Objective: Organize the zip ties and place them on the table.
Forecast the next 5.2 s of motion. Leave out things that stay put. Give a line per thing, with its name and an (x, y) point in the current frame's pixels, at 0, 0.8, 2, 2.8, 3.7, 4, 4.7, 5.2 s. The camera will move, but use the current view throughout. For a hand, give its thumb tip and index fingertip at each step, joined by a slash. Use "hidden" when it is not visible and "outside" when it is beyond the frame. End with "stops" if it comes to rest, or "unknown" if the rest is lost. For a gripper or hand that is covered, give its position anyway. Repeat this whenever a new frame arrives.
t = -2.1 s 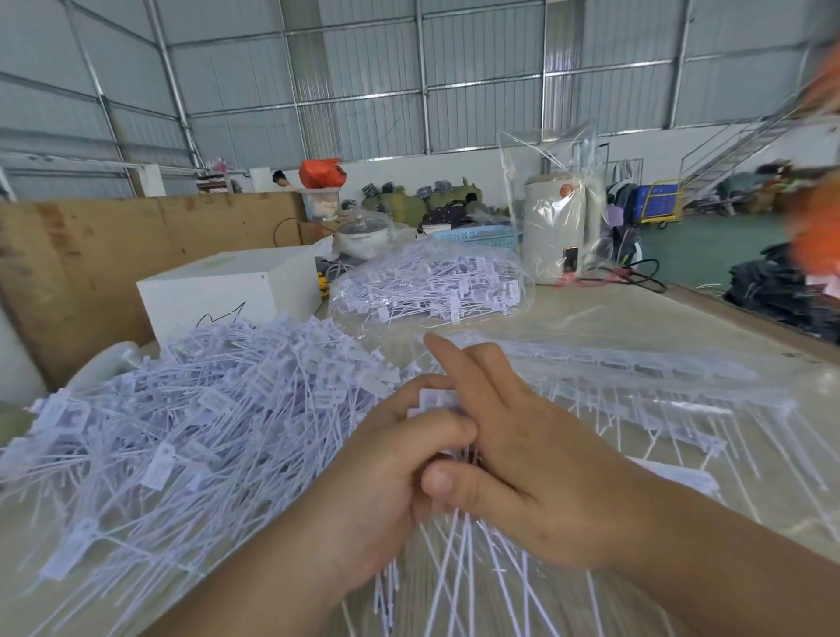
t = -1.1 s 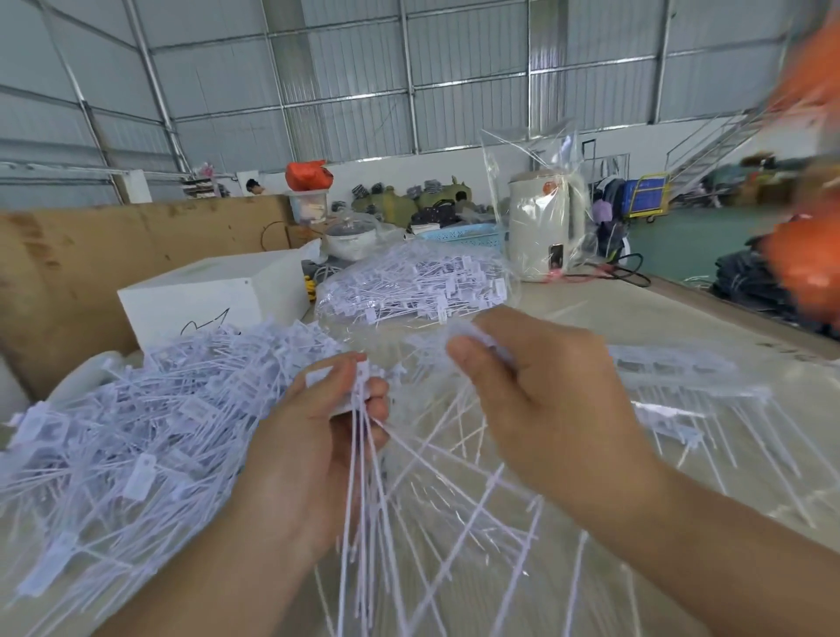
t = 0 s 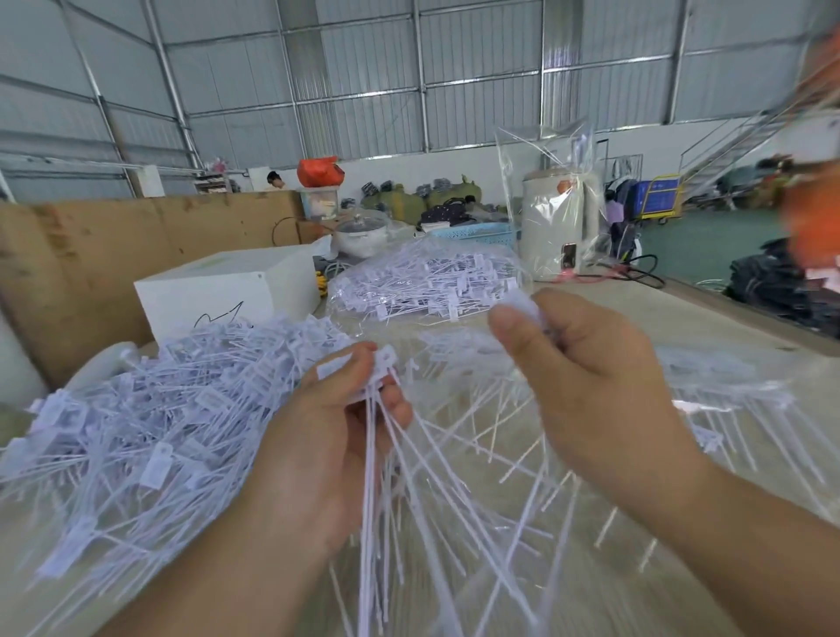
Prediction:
bunch of white zip ties: (391, 447) (419, 452) (411, 457) (424, 465) (422, 467) (412, 452) (420, 454) (428, 458)
left hand: (385, 350)/(393, 346) (429, 382)/(430, 360) (429, 392)/(429, 375) (444, 393)/(443, 373) (469, 412)/(462, 390) (430, 399)/(427, 368) (447, 406)/(440, 374) (411, 354)/(454, 377)
right hand: (496, 311)/(542, 370) (445, 422)/(483, 443) (431, 429)/(461, 432) (414, 451)/(409, 391) (418, 429)/(413, 363) (442, 428)/(472, 456) (425, 418)/(426, 381) (425, 407)/(423, 422)

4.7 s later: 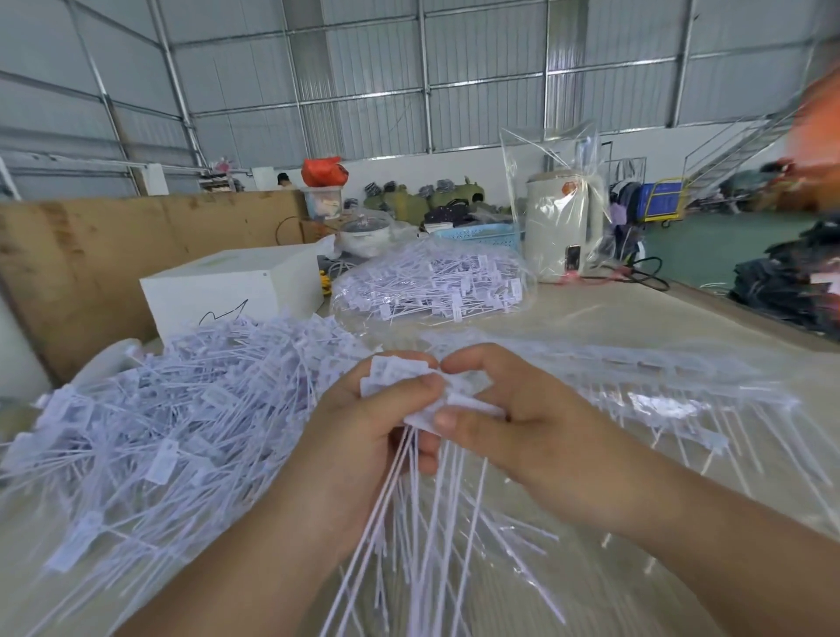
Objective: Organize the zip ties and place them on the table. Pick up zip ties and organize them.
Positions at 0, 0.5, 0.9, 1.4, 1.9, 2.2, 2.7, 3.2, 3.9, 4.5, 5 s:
bunch of white zip ties: (427, 453) (434, 457) (450, 454) (480, 418) (372, 421) (380, 425) hidden hidden hidden hidden hidden
clear plastic bag of zip tie strips: (630, 407) (630, 407) (630, 407) (630, 407) (625, 418) (632, 417) (643, 427) (642, 428) (640, 427) (637, 422) (640, 429)
left hand: (454, 405)/(447, 373) (418, 353)/(460, 376) (453, 376)/(466, 361) (525, 473)/(521, 456) (372, 394)/(350, 372) (409, 412)/(406, 361) (446, 442)/(453, 441) (437, 424)/(447, 440) (460, 424)/(469, 410) (468, 443)/(433, 484) (487, 449)/(466, 477)
right hand: (431, 416)/(433, 380) (432, 406)/(429, 421) (436, 401)/(435, 412) (494, 344)/(473, 339) (455, 496)/(487, 498) (449, 495)/(456, 456) (483, 436)/(509, 454) (519, 460)/(484, 445) (567, 456)/(542, 474) (506, 414)/(513, 422) (523, 433)/(504, 427)

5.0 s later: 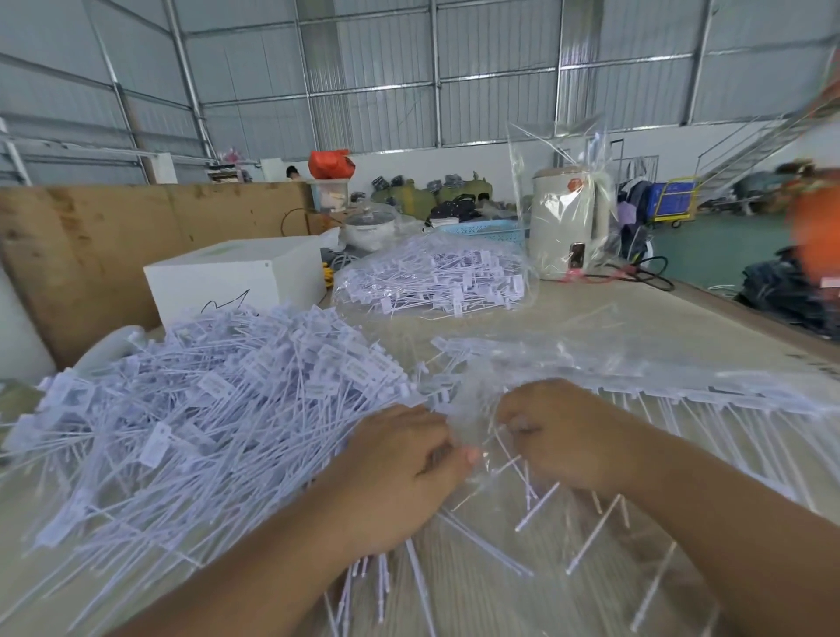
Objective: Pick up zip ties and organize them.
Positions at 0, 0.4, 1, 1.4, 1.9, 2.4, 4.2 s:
clear plastic bag of zip tie strips: (630, 427) (633, 420) (621, 416) (595, 411) (586, 411) (596, 416) (597, 417)
left hand: (477, 443)/(456, 470) (474, 464)/(474, 389) (458, 477)/(483, 392) (469, 439)/(474, 434) (432, 434)/(419, 459) (447, 451)/(439, 422) (416, 416)/(407, 422)
right hand: (515, 428)/(497, 423) (510, 412)/(521, 376) (533, 422)/(536, 389) (536, 430)/(506, 385) (545, 425)/(508, 386) (530, 426)/(503, 417) (532, 466)/(540, 470)

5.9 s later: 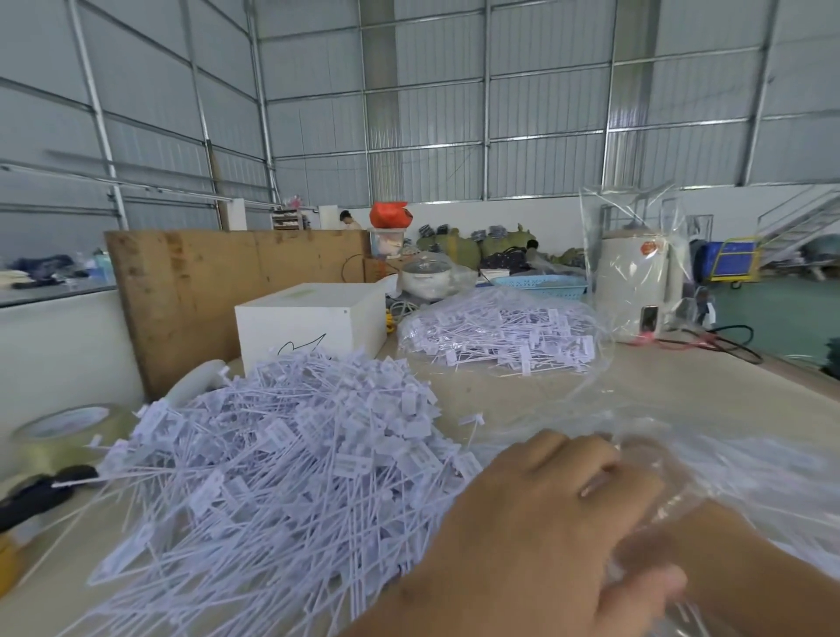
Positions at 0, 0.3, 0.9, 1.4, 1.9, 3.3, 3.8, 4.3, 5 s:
clear plastic bag of zip tie strips: hidden hidden (709, 516) (825, 563) stops
strip of white zip ties: hidden hidden (666, 449) (660, 442) (627, 496) (597, 522) (594, 508) (503, 476) (615, 531)

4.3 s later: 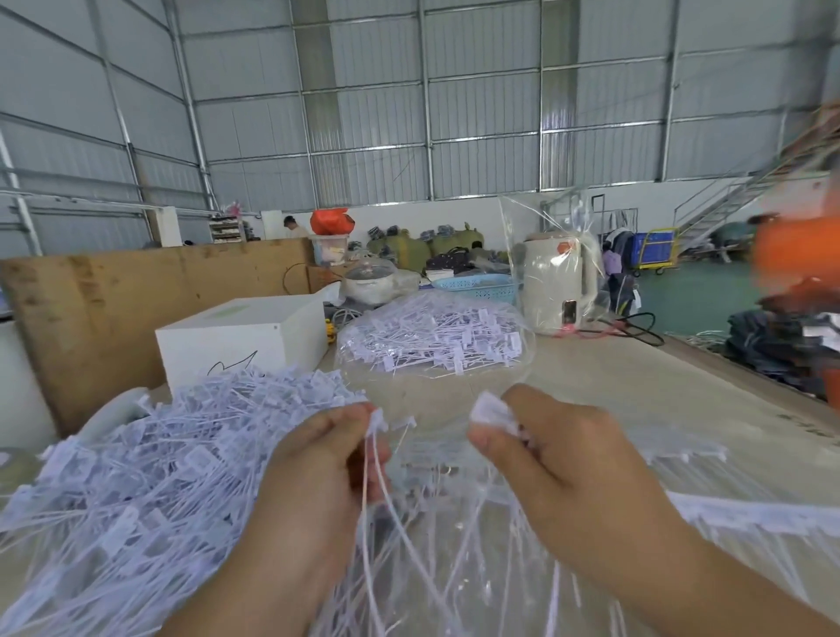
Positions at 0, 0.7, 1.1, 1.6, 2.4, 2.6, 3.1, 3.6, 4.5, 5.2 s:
strip of white zip ties: (394, 479) (480, 516) (462, 489) (450, 478) (461, 504) (467, 498) (474, 511) (451, 506) (461, 515) (446, 505)
left hand: (373, 410)/(390, 415) (470, 455)/(493, 466) (438, 449)/(450, 439) (434, 434)/(438, 434) (460, 451)/(465, 443) (452, 454)/(469, 445) (457, 454)/(484, 456) (430, 445)/(448, 439) (460, 450)/(468, 451) (438, 444)/(436, 425)
right hand: (473, 421)/(521, 457) (449, 501)/(446, 376) (461, 497)/(481, 476) (470, 430)/(512, 458) (453, 481)/(486, 486) (470, 471)/(512, 491) (450, 504)/(449, 390) (467, 501)/(513, 512) (449, 507)/(438, 425) (467, 484)/(507, 504)

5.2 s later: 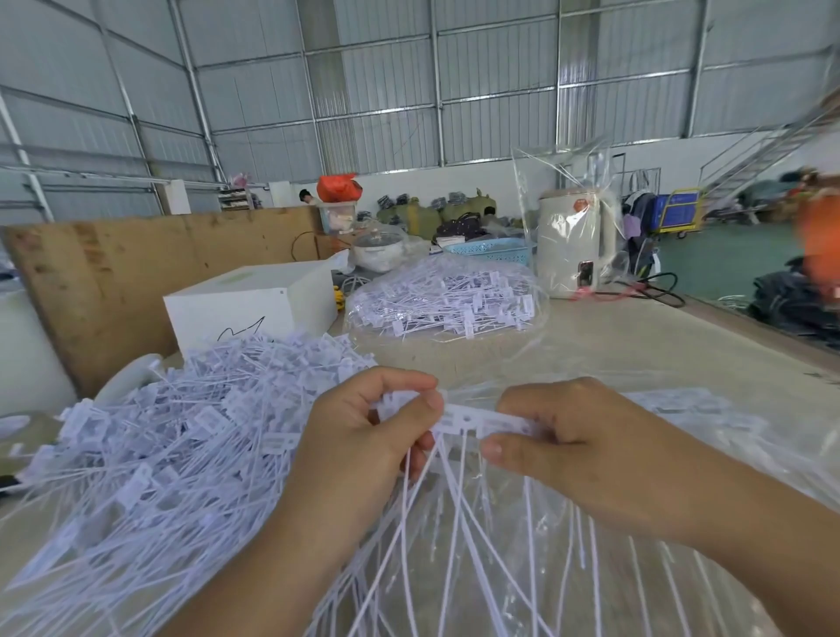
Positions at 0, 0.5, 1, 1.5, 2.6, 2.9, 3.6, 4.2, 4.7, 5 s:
strip of white zip ties: (453, 460) (422, 444) (452, 463) (446, 453) (447, 459) (432, 443) (403, 436) (445, 465) (437, 469) (438, 473)
left hand: (444, 398)/(442, 380) (397, 369)/(396, 361) (478, 411)/(465, 376) (444, 393)/(434, 364) (466, 404)/(455, 366) (422, 380)/(422, 359) (390, 363)/(386, 348) (482, 406)/(459, 382) (457, 403)/(451, 388) (448, 408)/(456, 391)
right hand: (474, 439)/(516, 459) (528, 321)/(563, 373) (468, 462)/(443, 367) (478, 442)/(510, 463) (451, 427)/(455, 339) (474, 417)/(508, 451) (521, 335)/(527, 393) (445, 441)/(447, 415) (464, 444)/(481, 487) (453, 441)/(475, 494)

